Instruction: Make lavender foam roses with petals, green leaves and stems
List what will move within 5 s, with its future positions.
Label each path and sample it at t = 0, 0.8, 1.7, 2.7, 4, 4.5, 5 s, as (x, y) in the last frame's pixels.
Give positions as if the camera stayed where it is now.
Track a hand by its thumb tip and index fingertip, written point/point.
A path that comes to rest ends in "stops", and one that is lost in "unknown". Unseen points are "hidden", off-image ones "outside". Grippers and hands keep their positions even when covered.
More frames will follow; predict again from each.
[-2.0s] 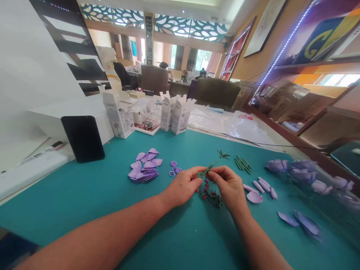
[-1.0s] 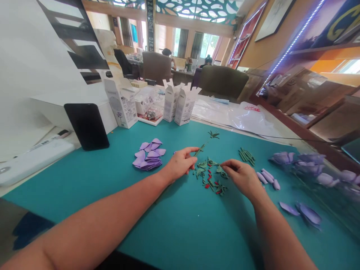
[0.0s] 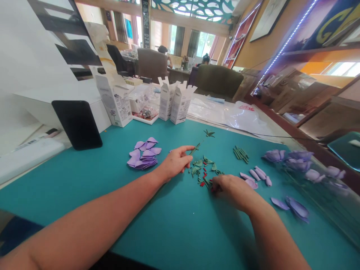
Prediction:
long green stem with calyx: (189, 154) (199, 160) (199, 163) (200, 162) (195, 154) (195, 155) (195, 159)
left hand: (191, 158)/(194, 149) (194, 166)/(202, 158) (197, 169)/(200, 168) (203, 167)/(196, 168) (196, 155)/(189, 166) (196, 156)/(191, 167) (196, 161)/(191, 169)
right hand: (223, 194)/(216, 195) (206, 167)/(206, 167) (206, 166)/(207, 167) (205, 165)/(206, 167) (228, 162)/(227, 165) (225, 171)/(222, 170) (225, 175)/(225, 174)

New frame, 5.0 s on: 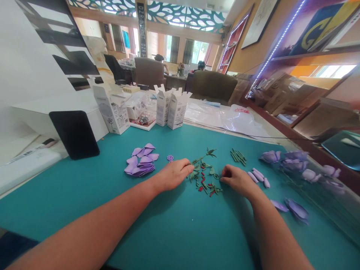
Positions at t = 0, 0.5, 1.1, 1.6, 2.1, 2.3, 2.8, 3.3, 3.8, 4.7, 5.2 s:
left hand: (193, 166)/(189, 174) (192, 170)/(189, 175) (194, 166)/(189, 175) (195, 166)/(188, 173) (196, 167)/(190, 175) (196, 168)/(191, 175) (197, 167)/(191, 176) (194, 164)/(195, 171) (195, 167)/(197, 174) (196, 165)/(189, 173) (198, 168)/(190, 175)
right hand: (224, 179)/(224, 178) (207, 171)/(208, 171) (200, 169)/(200, 169) (201, 168)/(201, 169) (201, 167)/(202, 169) (201, 168)/(202, 170) (202, 167)/(201, 169) (216, 175)/(214, 179) (205, 173)/(205, 177) (202, 169)/(201, 168) (203, 167)/(202, 170)

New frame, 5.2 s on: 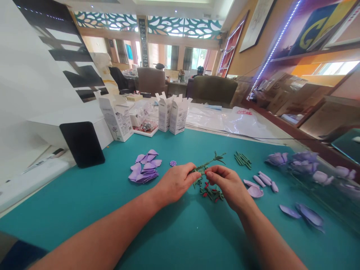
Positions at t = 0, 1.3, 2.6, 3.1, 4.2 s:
long green stem with calyx: (196, 169) (197, 170) (196, 170) (193, 165) (189, 158)
left hand: (200, 173)/(193, 181) (200, 175)/(193, 182) (200, 175)/(194, 181) (198, 166)/(191, 176) (191, 157)/(186, 170)
right hand: (205, 173)/(205, 175) (204, 174)/(205, 178) (203, 171)/(207, 180) (221, 162)/(219, 171) (223, 181)/(222, 182)

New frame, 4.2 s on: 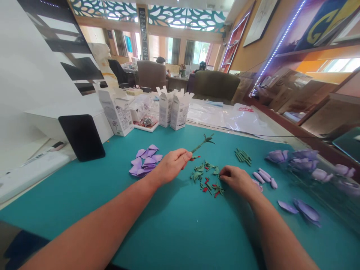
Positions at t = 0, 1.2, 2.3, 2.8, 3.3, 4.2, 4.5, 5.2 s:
long green stem with calyx: (191, 153) (195, 164) (196, 166) (195, 165) (195, 164) (193, 163) (196, 163) (197, 166)
small green plastic sepal: (217, 172) (204, 168) (204, 169) (203, 169) (204, 169) (202, 168) (204, 168) (204, 170)
left hand: (193, 153)/(187, 165) (200, 170)/(195, 173) (198, 171)/(193, 176) (198, 170)/(194, 176) (199, 170)/(194, 176) (197, 168)/(192, 174) (199, 169)/(194, 175) (201, 170)/(191, 179)
right hand: (224, 177)/(222, 178) (204, 171)/(205, 166) (204, 173)/(204, 168) (203, 174)/(204, 167) (204, 173)/(203, 166) (203, 169)/(205, 166) (206, 171)/(201, 165) (205, 174)/(202, 169)

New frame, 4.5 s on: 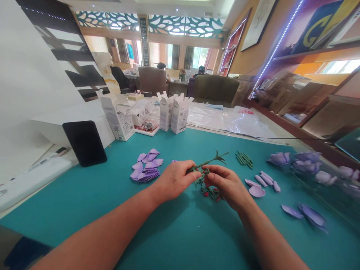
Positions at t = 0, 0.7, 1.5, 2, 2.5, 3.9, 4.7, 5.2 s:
long green stem with calyx: (196, 167) (198, 170) (199, 170) (198, 169) (199, 168) (189, 164) (189, 168) (188, 173)
lavender rolled foam bud: hidden hidden hidden hidden (263, 180) (212, 171) (218, 169) (214, 171)
right hand: (207, 175)/(202, 169) (206, 178)/(203, 173) (208, 175)/(204, 167) (206, 175)/(203, 172) (219, 166)/(214, 165) (208, 172)/(205, 170) (215, 172)/(212, 168) (211, 172)/(208, 171)

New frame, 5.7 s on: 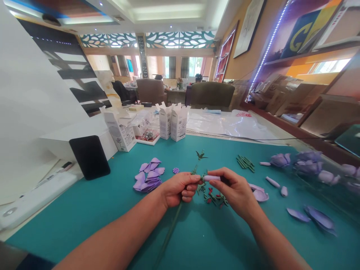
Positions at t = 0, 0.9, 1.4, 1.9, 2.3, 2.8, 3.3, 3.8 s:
small lavender rolled foam petal: (265, 164) (265, 164) (265, 164) (265, 164) (264, 168) (262, 173) (260, 178) (251, 186)
left hand: (202, 177)/(197, 185) (202, 179)/(194, 184) (204, 180)/(197, 185) (200, 177)/(195, 183) (201, 177)/(196, 184) (198, 172)/(198, 184) stops
right hand: (210, 180)/(207, 177) (207, 179)/(206, 178) (211, 176)/(208, 174) (267, 162)/(261, 158) (262, 166)/(264, 168) (261, 176)/(259, 176) (261, 182)/(259, 183) (251, 185)/(253, 186)

